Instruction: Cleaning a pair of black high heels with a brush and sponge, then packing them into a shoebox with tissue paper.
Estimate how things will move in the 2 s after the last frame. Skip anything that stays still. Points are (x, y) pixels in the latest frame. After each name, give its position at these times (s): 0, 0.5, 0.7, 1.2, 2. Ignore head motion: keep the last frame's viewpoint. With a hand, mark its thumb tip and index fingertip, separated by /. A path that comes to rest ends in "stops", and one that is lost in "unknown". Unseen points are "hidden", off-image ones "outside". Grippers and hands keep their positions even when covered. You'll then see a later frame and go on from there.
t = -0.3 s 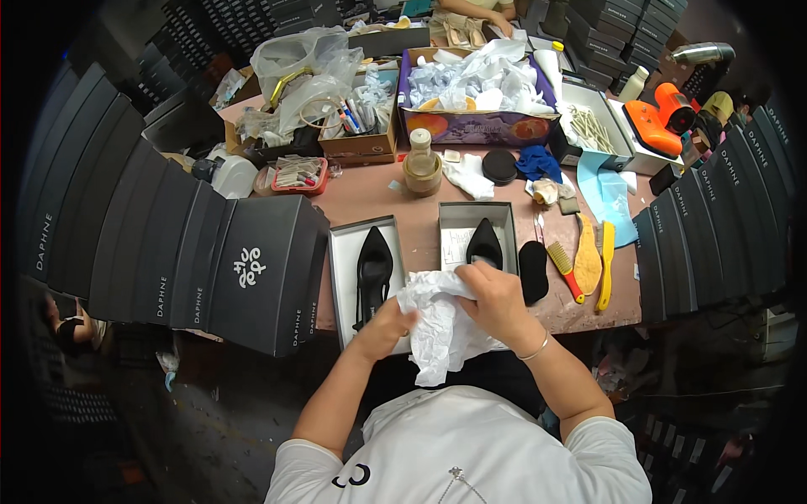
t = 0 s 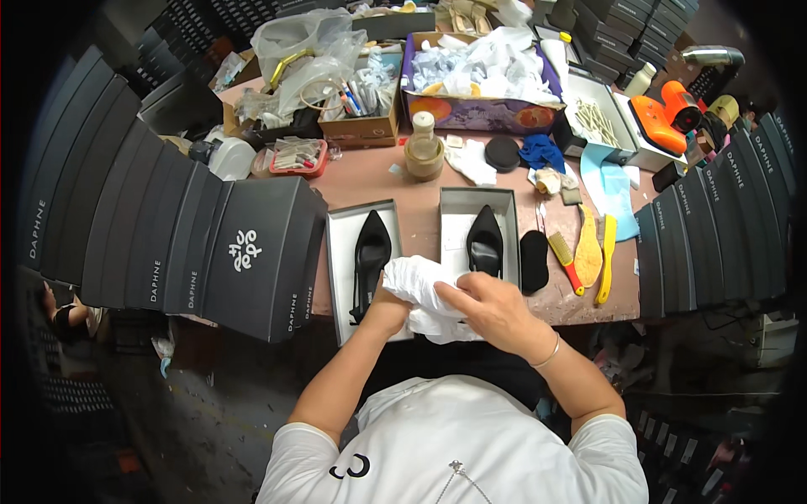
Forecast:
white tissue paper: (427, 296) (456, 324) (459, 304) (459, 303) (398, 314)
left hand: (426, 284)/(429, 268) (436, 306)/(446, 277) (453, 315)/(459, 297) (443, 323)/(453, 276) (391, 335)/(386, 317)
right hand: (465, 307)/(447, 285) (466, 312)/(454, 278) (478, 303)/(467, 273) (485, 317)/(471, 280) (416, 356)/(419, 291)

